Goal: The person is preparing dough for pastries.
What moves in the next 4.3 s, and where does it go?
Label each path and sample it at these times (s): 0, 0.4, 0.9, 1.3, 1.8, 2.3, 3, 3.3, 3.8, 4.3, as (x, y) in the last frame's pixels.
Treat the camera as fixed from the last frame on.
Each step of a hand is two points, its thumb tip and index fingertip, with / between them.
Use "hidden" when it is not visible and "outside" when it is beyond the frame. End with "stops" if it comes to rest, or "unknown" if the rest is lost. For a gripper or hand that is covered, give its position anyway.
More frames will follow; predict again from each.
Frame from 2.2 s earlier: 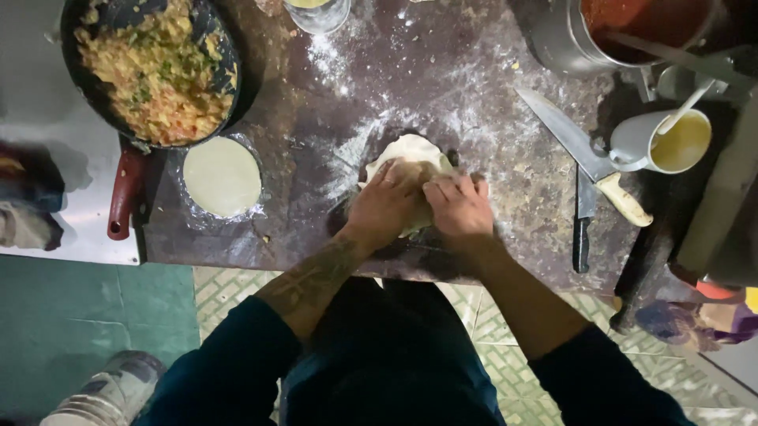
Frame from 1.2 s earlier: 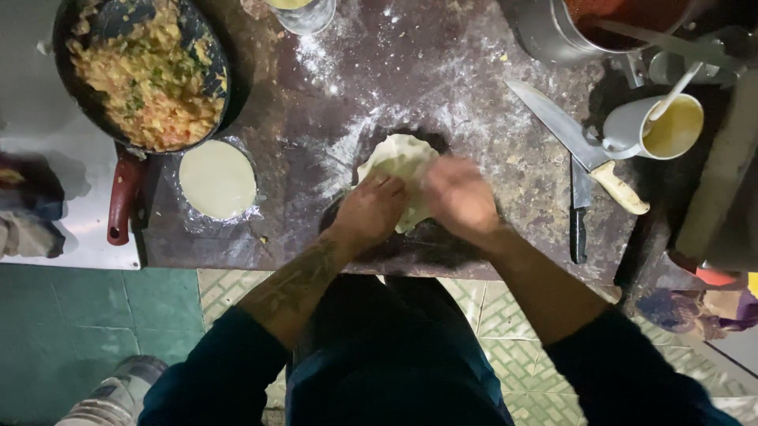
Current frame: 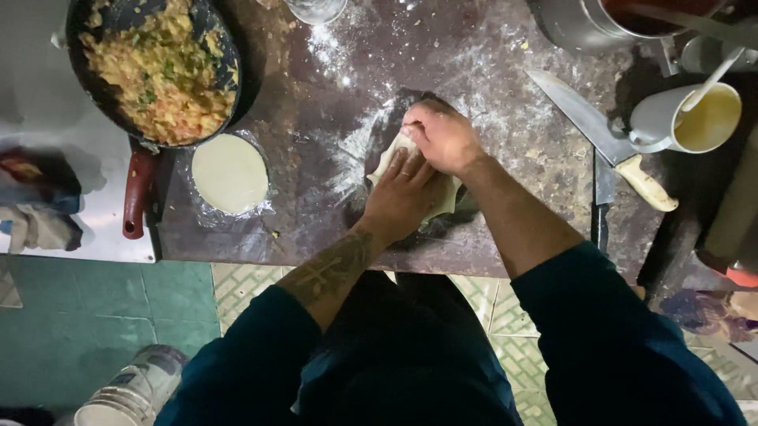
dough-lined pie tin: (413, 175) (416, 176) (418, 173) (422, 172) (428, 172) (468, 90) (501, 1) stops
round dough disc: (230, 173) (230, 173) (230, 173) (230, 173) (230, 173) (230, 173) (230, 173) (230, 173) (230, 173) (200, 194)
clear plastic sheet: (231, 217) (231, 217) (231, 217) (231, 217) (231, 217) (231, 217) (231, 217) (231, 217) (221, 217) (210, 217)
left hand: (436, 202)/(445, 168) (430, 195)/(429, 159) (433, 188)/(439, 168) (440, 203)/(452, 186) (447, 218)/(458, 206) (487, 147)/(496, 136) outside (344, 142)/(312, 106) (218, 167)/(209, 167) (156, 226)/(154, 220)
right hand: (407, 128)/(409, 123) (419, 131)/(417, 129) (468, 153)/(466, 139) (486, 167)/(494, 155) (485, 205)/(492, 200) (552, 275)/(547, 255) (547, 303)/(547, 296) (593, 272)/(587, 277) (534, 244)/(540, 233) (221, 286)/(234, 248)

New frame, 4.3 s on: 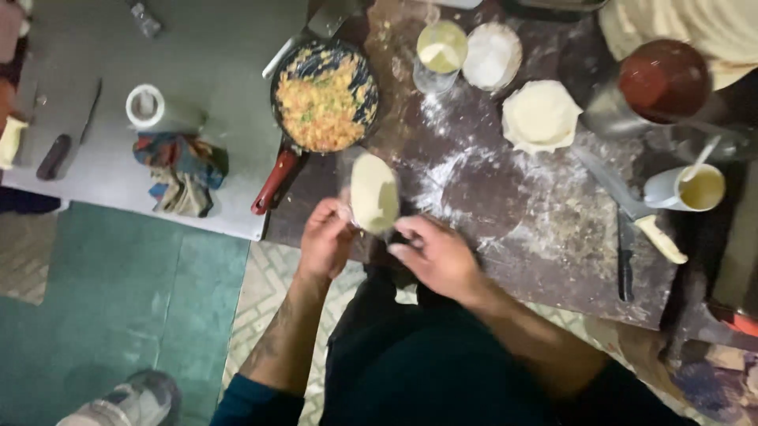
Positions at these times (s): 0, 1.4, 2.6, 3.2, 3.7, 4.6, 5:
round dough disc: (374, 193) (324, 248) (532, 237) (341, 174) (275, 167) (398, 204) (488, 227)
clear plastic sheet: (370, 213) (402, 225) (332, 175) (339, 208) (344, 235) stops
clear plastic sheet: hidden hidden (506, 289) (398, 146) (427, 145) stops
left hand: (343, 210)/(343, 205) (287, 252)/(290, 242) (338, 177)/(329, 166) (267, 163)/(329, 152) (223, 157)/(284, 154) (369, 200)/(387, 196) (455, 219)/(463, 221)
right hand: (393, 250)/(400, 228) (420, 237)/(412, 231) (536, 256)/(521, 260) (421, 118)/(422, 118) (454, 65)/(457, 66) (521, 193)/(522, 189) (537, 231)/(538, 221)

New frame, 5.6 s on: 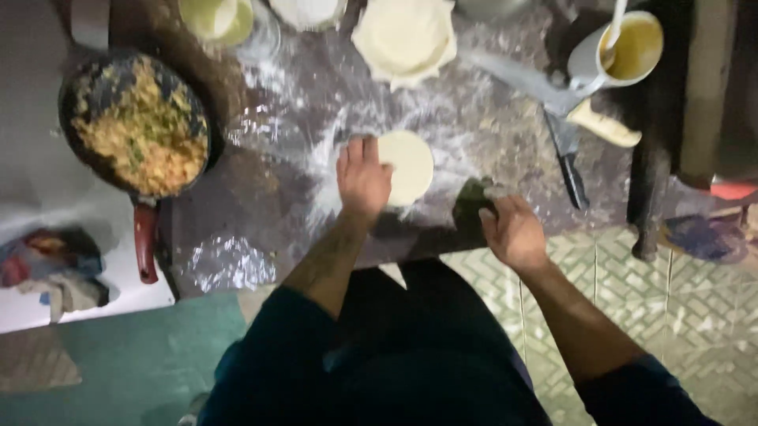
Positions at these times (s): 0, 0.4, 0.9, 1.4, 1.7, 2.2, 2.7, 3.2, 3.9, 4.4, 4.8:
round dough disc: (398, 167) (391, 170) (376, 165) (369, 181) stops
dark rolling pin: (653, 166) (653, 166) (653, 166) (639, 178) (625, 237) (390, 175) (383, 177) (391, 206) (397, 229) (395, 202) (382, 220)
clear plastic sheet: (261, 128) (261, 128) (261, 128) (243, 164) (201, 229) (207, 216) stops
left hand: (388, 166)/(373, 139) (381, 189)/(379, 178) (395, 190)/(381, 153) (300, 186)/(265, 164) (240, 242)/(214, 223) (348, 203)/(340, 161) (357, 202)/(333, 158) (365, 239)/(341, 201) (353, 268)/(336, 232) (319, 236)/(314, 209) (328, 173)/(290, 131)
right hand: (482, 220)/(488, 202) (495, 221)/(498, 203) (611, 179)/(647, 170) (627, 201)/(646, 216) (608, 299)/(626, 292) (437, 175)/(423, 155) (383, 190)/(403, 136) (395, 228)/(418, 185) (427, 248)/(433, 229) (444, 219)/(436, 190) (423, 178)/(446, 143)

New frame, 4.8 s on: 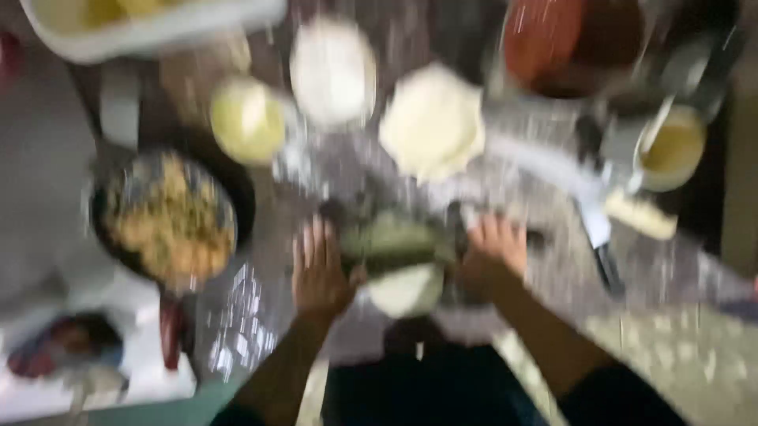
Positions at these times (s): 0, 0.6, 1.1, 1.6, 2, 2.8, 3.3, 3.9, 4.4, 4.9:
round dough disc: (403, 269) (403, 269) (405, 217) (411, 194) (398, 219) (394, 186) stops
dark rolling pin: (420, 250) (421, 169) (430, 155) (463, 150) (590, 237) (426, 227) (416, 209) (413, 222) (423, 237) (409, 172)
left hand: (362, 190)/(320, 146) (359, 158)/(325, 108) (404, 226)/(399, 199) (395, 165)/(379, 139) (374, 212)/(371, 195) (362, 219)/(370, 193) (379, 239)/(354, 185) (379, 268)/(355, 223) (345, 252)/(344, 227) (346, 172)/(303, 131)
right hand: (463, 188)/(491, 149) (462, 133)/(486, 104) (426, 171)/(429, 145) (451, 177)/(467, 144) (578, 291)/(599, 279) (453, 242)/(450, 218) (411, 209)/(442, 161) (426, 237)/(447, 200) (481, 226)/(478, 207) (431, 164)/(462, 136)

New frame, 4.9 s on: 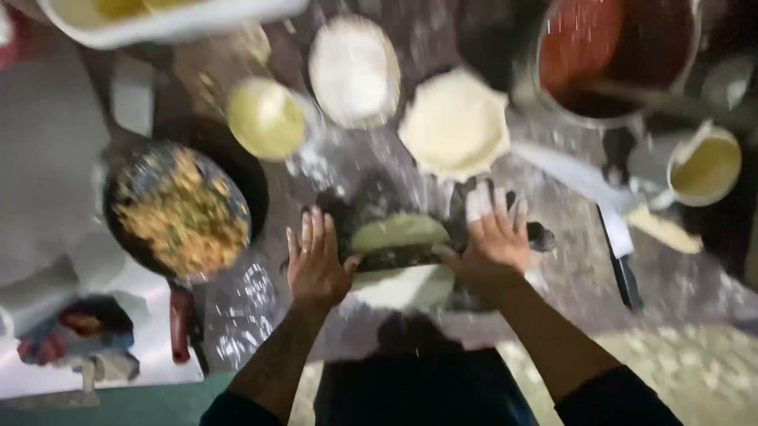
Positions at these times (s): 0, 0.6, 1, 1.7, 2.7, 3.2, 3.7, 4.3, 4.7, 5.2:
round dough disc: (402, 263) (402, 263) (402, 263) (402, 263) (402, 263) (402, 263) (402, 263) (402, 263) (392, 257) (396, 340)
floured metal pie tin: (354, 72) (354, 72) (354, 72) (354, 72) (354, 72) (354, 72) (354, 72) (324, 74) (434, 202) (534, 313)
dark rolling pin: (423, 253) (419, 200) (410, 217) (421, 244) (433, 322) (704, 318) (706, 279) stops
left hand: (359, 246)/(320, 206) (342, 202)/(320, 176) (320, 184)/(308, 177) (361, 266)/(354, 232) (378, 348)/(379, 309) unknown
right hand: (443, 243)/(472, 218) (447, 187)/(497, 142) (459, 151)/(497, 109) (462, 253)/(445, 224) (480, 326)/(485, 294) (683, 406)/(711, 408) (652, 299)/(670, 288) (344, 129)/(346, 123) (439, 265)/(442, 255) (446, 367)/(440, 334)

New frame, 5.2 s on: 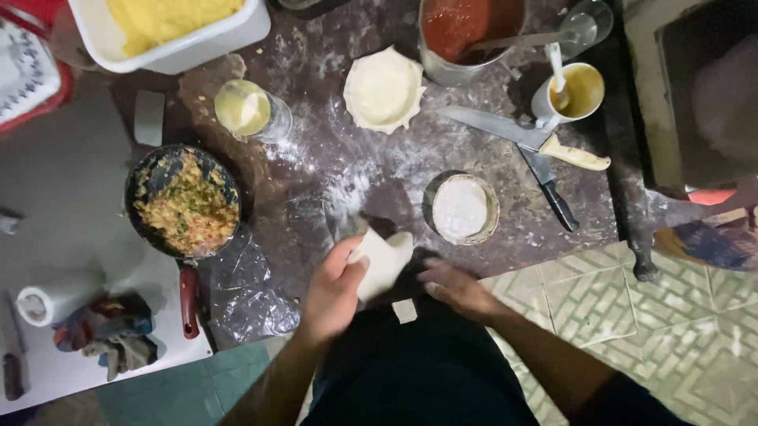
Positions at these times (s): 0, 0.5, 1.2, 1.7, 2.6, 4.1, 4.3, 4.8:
round dough disc: (380, 260) (417, 265) (440, 216) (451, 195) (442, 194) (432, 211) (437, 205) (438, 204)
left hand: (363, 260)/(365, 239) (376, 268)/(374, 244) (411, 223)/(401, 205) (466, 220)/(464, 188) (457, 214)/(460, 178) (445, 223)/(450, 203) (450, 221)/(455, 201) (457, 218)/(456, 194)
right hand: (428, 287)/(425, 272) (471, 252)/(460, 238) (485, 217)/(496, 205) (487, 191)/(498, 182) (451, 158)/(454, 152) (441, 190)/(436, 181) (440, 175)/(442, 167) (472, 193)/(478, 175)

